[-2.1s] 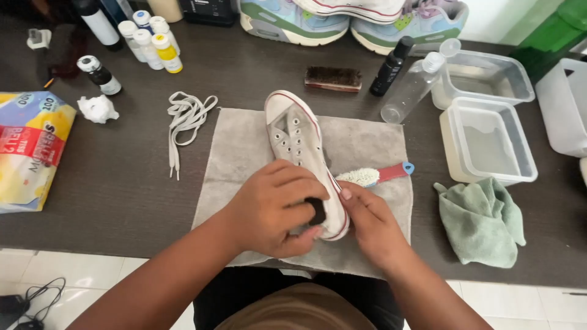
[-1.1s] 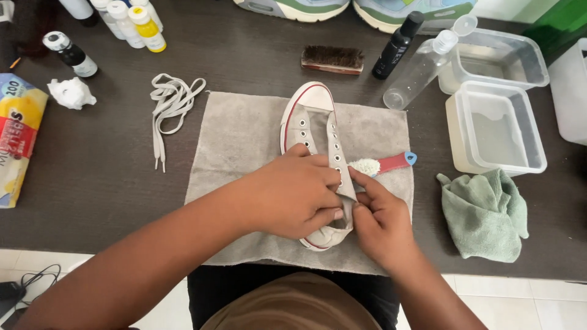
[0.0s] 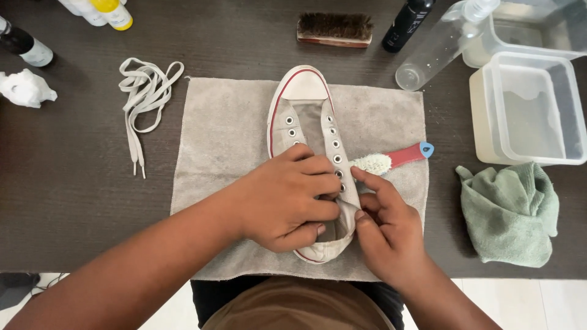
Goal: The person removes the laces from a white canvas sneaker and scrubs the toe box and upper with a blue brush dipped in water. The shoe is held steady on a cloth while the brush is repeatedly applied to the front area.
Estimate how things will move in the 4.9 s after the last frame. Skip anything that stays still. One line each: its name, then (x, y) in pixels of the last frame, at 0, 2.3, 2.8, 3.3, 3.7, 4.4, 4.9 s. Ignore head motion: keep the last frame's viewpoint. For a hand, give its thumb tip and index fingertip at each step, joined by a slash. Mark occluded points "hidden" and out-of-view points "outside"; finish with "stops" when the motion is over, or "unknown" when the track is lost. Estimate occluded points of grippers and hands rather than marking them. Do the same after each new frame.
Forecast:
white unlaced canvas sneaker: (312, 158) (283, 187) (300, 178) stops
blue and red scrub brush: (391, 159) (391, 159) (391, 159) (388, 153) (379, 129) stops
left hand: (322, 227)/(321, 217) (274, 153)/(261, 163) (276, 129)/(271, 128) (286, 106)/(280, 61) (284, 111)/(281, 66) (284, 111)/(286, 73) (283, 110)/(286, 75)

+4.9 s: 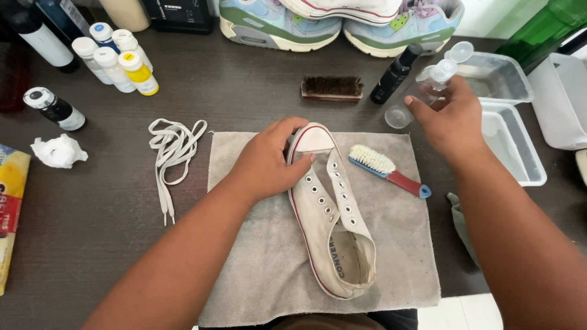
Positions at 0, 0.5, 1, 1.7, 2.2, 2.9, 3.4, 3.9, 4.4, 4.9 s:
clear flip-top bottle: (419, 95) (425, 110) (441, 97) (441, 93) (444, 87) (449, 79) (444, 82) (413, 113) (409, 97) (410, 98)
right hand: (410, 99)/(425, 89) (439, 126)/(420, 93) (427, 102)/(411, 101) (418, 100)/(408, 101) (408, 97)/(406, 97) (407, 95)/(407, 97) (402, 99)/(404, 99) (423, 126)/(410, 87) (405, 103)/(424, 84) (404, 135)/(425, 120)

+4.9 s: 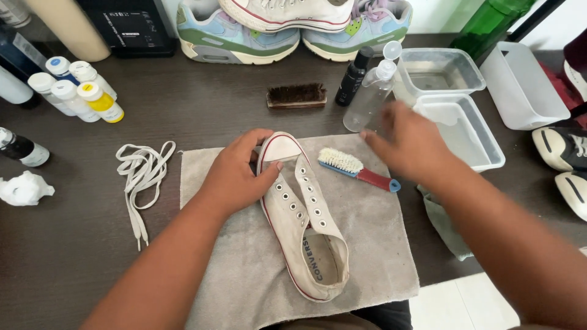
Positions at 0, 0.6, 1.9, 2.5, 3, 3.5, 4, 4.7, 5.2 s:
blue and red scrub brush: (358, 170) (358, 174) (463, 136) (463, 139) (485, 119) (490, 128) (512, 129) stops
right hand: (366, 134)/(385, 118) (371, 186)/(371, 169) (466, 152)/(465, 144) (467, 152)/(465, 144) (488, 132)/(493, 123) (488, 144)/(498, 130) (511, 145)/(519, 132) (508, 147)/(516, 135) (506, 145)/(516, 132)

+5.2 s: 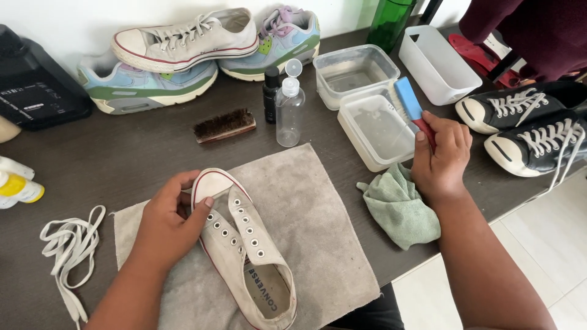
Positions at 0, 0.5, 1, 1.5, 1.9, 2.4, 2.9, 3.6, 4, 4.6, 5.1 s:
right hand: (420, 130)/(424, 117) (421, 131)/(424, 118) (425, 131)/(428, 116) (429, 130)/(433, 116) (431, 131)/(436, 115) (432, 131)/(436, 115) (432, 130)/(437, 114) (431, 130)/(436, 114) (432, 131)/(439, 113) (430, 132)/(457, 105) (423, 132)/(433, 110)

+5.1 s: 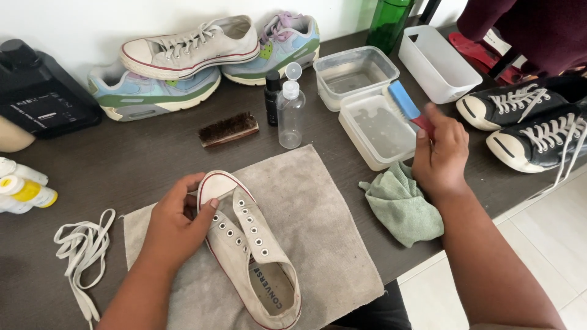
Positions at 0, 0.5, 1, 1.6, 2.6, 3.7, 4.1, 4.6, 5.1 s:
white unlaced canvas sneaker: (249, 250) (249, 250) (249, 250) (248, 250) (249, 250) (246, 252) (248, 251) (259, 253) (253, 270)
blue and red scrub brush: (414, 116) (420, 113) (417, 114) (425, 113) (408, 119) (423, 113) (417, 118) (443, 111) (443, 114)
left hand: (212, 202)/(203, 179) (213, 202)/(203, 179) (212, 202)/(203, 179) (212, 202)/(203, 178) (212, 200)/(204, 177) (208, 203)/(198, 176) (210, 201)/(195, 173) (214, 196)/(217, 187) (241, 194)/(248, 193)
right hand: (423, 130)/(433, 108) (427, 130)/(451, 106) (427, 130)/(448, 104) (434, 129)/(454, 102) (421, 130)/(417, 116) (439, 129)/(437, 112) (437, 129)/(433, 113) (453, 126)/(455, 111) (461, 130)/(463, 110)

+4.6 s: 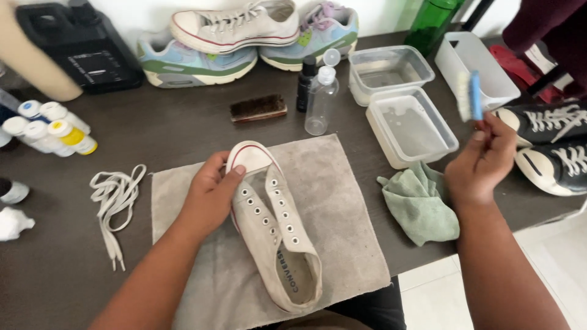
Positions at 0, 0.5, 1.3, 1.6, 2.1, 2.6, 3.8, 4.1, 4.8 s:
white unlaced canvas sneaker: (274, 227) (268, 240) (300, 251) (298, 253) (298, 249) (301, 241) (296, 238) stops
blue and red scrub brush: (477, 116) (479, 115) (367, 149) (352, 160) (291, 181) (309, 158) (278, 186) (278, 190) (277, 194)
left hand: (241, 167)/(244, 160) (268, 166)/(273, 168) (293, 188)/(287, 175) (296, 200)/(275, 176) (283, 214)/(273, 172) (284, 214)/(274, 174) (298, 281)/(317, 240) (296, 279)/(316, 240) (300, 267)/(316, 239)
right hand: (484, 132)/(490, 117) (494, 132)/(500, 114) (370, 139)/(378, 141) (348, 137)/(366, 148) (293, 153)/(309, 158) (307, 141)/(317, 148) (279, 159)/(293, 166) (289, 156)/(299, 165) (289, 169)/(301, 171)

